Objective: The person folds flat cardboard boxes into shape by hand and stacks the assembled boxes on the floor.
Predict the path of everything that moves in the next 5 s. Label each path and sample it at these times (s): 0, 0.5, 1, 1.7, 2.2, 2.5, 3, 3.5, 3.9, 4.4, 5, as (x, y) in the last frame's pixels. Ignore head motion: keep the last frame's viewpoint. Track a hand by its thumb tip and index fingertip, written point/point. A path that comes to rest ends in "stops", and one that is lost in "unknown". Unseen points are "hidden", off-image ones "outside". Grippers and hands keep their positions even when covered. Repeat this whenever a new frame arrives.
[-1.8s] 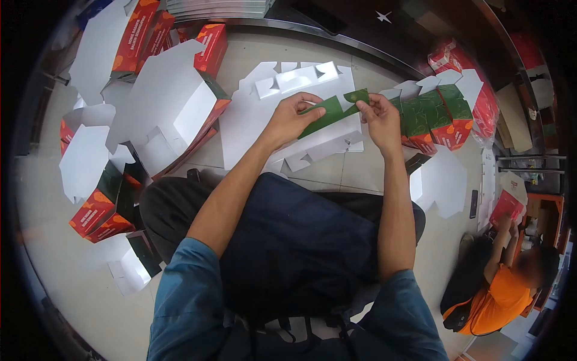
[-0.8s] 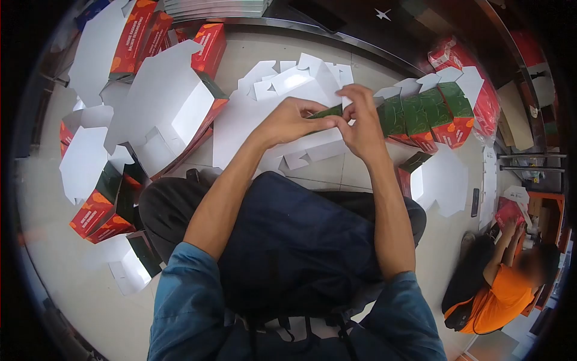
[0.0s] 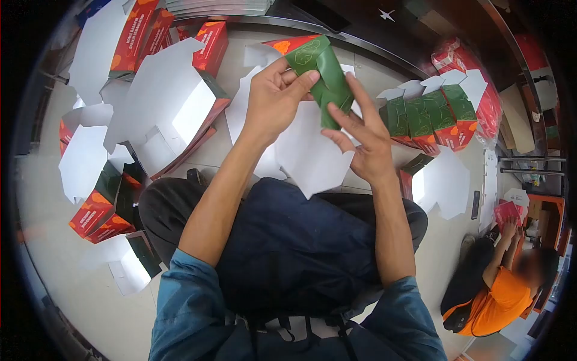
red and green cardboard box: (307, 104) (311, 109) (301, 109) (305, 105) (313, 98) (325, 133) (300, 114) (287, 87) (301, 97) (333, 105) (332, 108)
left hand: (317, 73)/(315, 59) (318, 80)/(319, 74) (319, 79)/(320, 76) (328, 88)/(329, 85) (342, 161)/(347, 157) (350, 141)/(352, 129) (318, 89)/(317, 79) (332, 90)/(334, 82) (330, 119)/(331, 109) (310, 107)/(321, 82) (320, 107)/(337, 81)
right hand: (324, 134)/(327, 105) (320, 128)/(322, 109) (322, 121)/(332, 103) (327, 113)/(335, 102) (367, 112)/(397, 65) (374, 113)/(367, 93) (346, 124)/(343, 102) (334, 118)/(345, 87) (368, 109)/(361, 103) (333, 119)/(342, 110) (331, 128)/(338, 117)

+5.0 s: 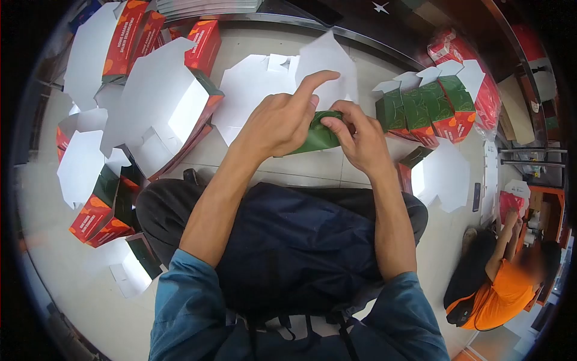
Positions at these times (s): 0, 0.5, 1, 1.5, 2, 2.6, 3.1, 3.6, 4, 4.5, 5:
red and green cardboard box: (320, 101) (321, 84) (442, 179) (449, 194) stops
red and green cardboard box: (257, 95) (276, 101) (287, 104) (285, 104) (281, 105) (280, 126) (310, 103) (305, 116) (312, 107) (315, 105) (293, 112)
left hand: (312, 101)/(329, 74) (353, 141)/(369, 117) (307, 147)/(308, 132) (302, 127)/(303, 125) (316, 109)/(317, 108) (316, 120)/(323, 120) (306, 58)/(303, 50) (324, 76)/(314, 66) (345, 96)/(338, 83) (345, 172)/(351, 168) (316, 87)/(317, 78)
right hand: (325, 122)/(332, 111) (360, 112)/(356, 89) (432, 209)/(435, 198) (458, 200)/(465, 194) (334, 117)/(342, 102) (327, 134)/(317, 111) (305, 146)/(317, 115) (326, 135)/(329, 115) (342, 115)/(352, 103) (365, 118)/(392, 73) (360, 115)/(356, 92)

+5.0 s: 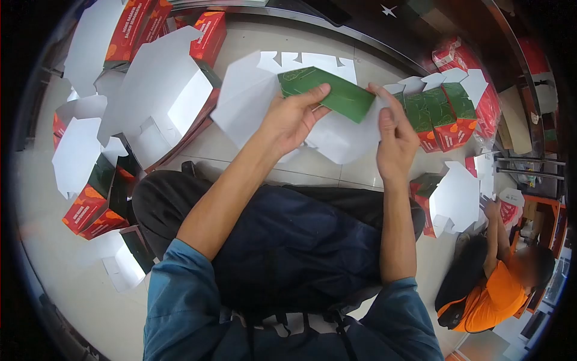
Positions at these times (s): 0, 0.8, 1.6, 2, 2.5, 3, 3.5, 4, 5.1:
red and green cardboard box: (302, 108) (300, 83) (333, 106) (338, 108) (326, 88) (460, 197) (457, 207) stops
stack of flat white box blanks: (311, 65) (311, 65) (311, 65) (311, 65) (311, 65) (311, 65) (312, 105) (308, 105) (327, 82)
left hand: (326, 85)/(327, 76) (333, 125)/(338, 116) (317, 114)/(342, 87) (321, 128)/(350, 99) (358, 147)/(388, 134) (312, 146)/(318, 122) (261, 94)/(231, 87) (260, 96)/(252, 94) (256, 82)/(236, 70)
right hand: (368, 116)/(366, 93) (358, 117)/(360, 96) (340, 119)/(343, 110) (340, 127)/(338, 121) (353, 129)/(351, 113) (458, 225)/(465, 207) (462, 180)/(457, 173) (354, 113)/(364, 116) (366, 100)/(378, 88)

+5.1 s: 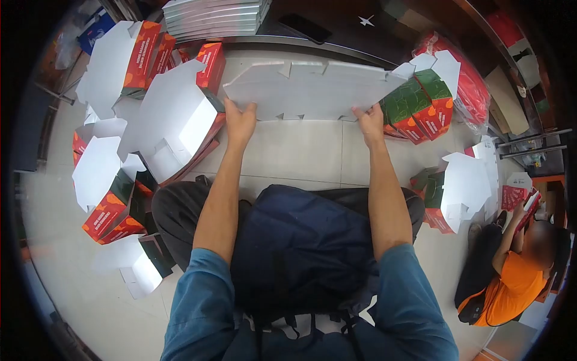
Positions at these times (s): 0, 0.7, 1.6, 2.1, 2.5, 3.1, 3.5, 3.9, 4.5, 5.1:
stack of flat white box blanks: (307, 91) (312, 97) (294, 135) (283, 141) (292, 135) (292, 134) (281, 125) (292, 131) (300, 128) (298, 126)
left hand: (254, 101)/(236, 92) (256, 107)/(255, 96) (267, 141)/(266, 143) (258, 141)/(257, 145) (260, 137)/(257, 138) (259, 141)/(242, 139) (260, 134)/(253, 138) (248, 131)/(263, 128) (255, 123)/(236, 121) (263, 122)/(238, 111)
right hand: (353, 106)/(362, 94) (366, 100)/(369, 98) (338, 122)/(340, 120) (304, 130)/(323, 108) (339, 120)/(330, 106) (322, 119)/(315, 95) (273, 141)/(272, 114) (262, 147)/(267, 128) (343, 132)/(352, 116) (338, 136)/(350, 119)

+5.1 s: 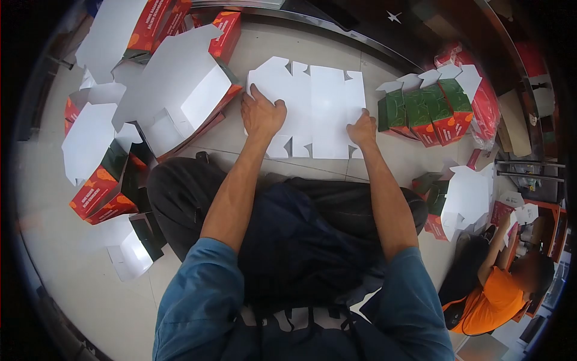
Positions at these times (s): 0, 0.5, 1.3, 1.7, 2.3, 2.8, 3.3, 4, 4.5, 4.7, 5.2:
stack of flat white box blanks: (308, 110) (308, 111) (307, 112) (316, 102) (315, 113) (314, 110) (352, 84) (339, 69) (309, 108) stops
left hand: (276, 102)/(251, 87) (274, 100)/(247, 90) (274, 100)/(246, 92) (263, 93)/(236, 95) (266, 93)/(250, 93) (264, 92)/(248, 94) (279, 77)/(271, 71) (275, 84)/(269, 76) (265, 103)/(260, 93) (261, 98)/(259, 95) (256, 107)/(243, 92)
right hand: (350, 127)/(365, 112) (350, 126)/(370, 111) (352, 123)/(370, 110) (362, 100)/(366, 88) (357, 114)/(359, 108) (357, 108)/(368, 101) (412, 107)/(411, 98) (370, 102)/(377, 97) (351, 128)/(371, 106) (355, 156)/(354, 121) (354, 146)/(352, 141)

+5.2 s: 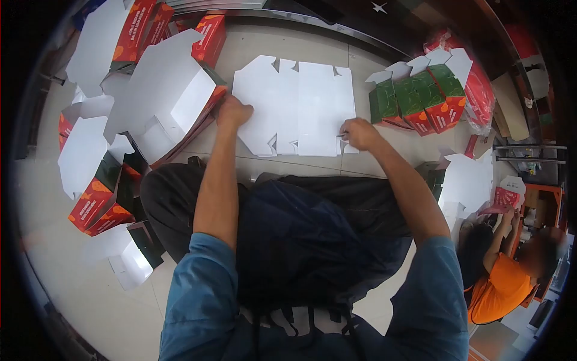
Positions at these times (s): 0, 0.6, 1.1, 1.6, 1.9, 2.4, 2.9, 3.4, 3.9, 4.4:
stack of flat white box blanks: (296, 106) (296, 105) (297, 106) (302, 101) (305, 99) (302, 103) (303, 104) (291, 103) stops
left hand: (244, 108)/(231, 94) (319, 156)/(323, 133) (317, 146)/(321, 140) (316, 128)/(312, 102) (303, 140)/(302, 107) (284, 142)/(283, 134) (286, 140)/(287, 112) (290, 135)/(291, 128) stops
right hand: (347, 140)/(344, 135) (347, 133)/(348, 107) (343, 144)/(344, 136) (321, 133)/(336, 112) (321, 137)/(321, 124) (323, 146)/(319, 137) (305, 94)/(312, 81) (297, 76)/(296, 62) (297, 76)/(297, 60) (297, 77)/(295, 65)

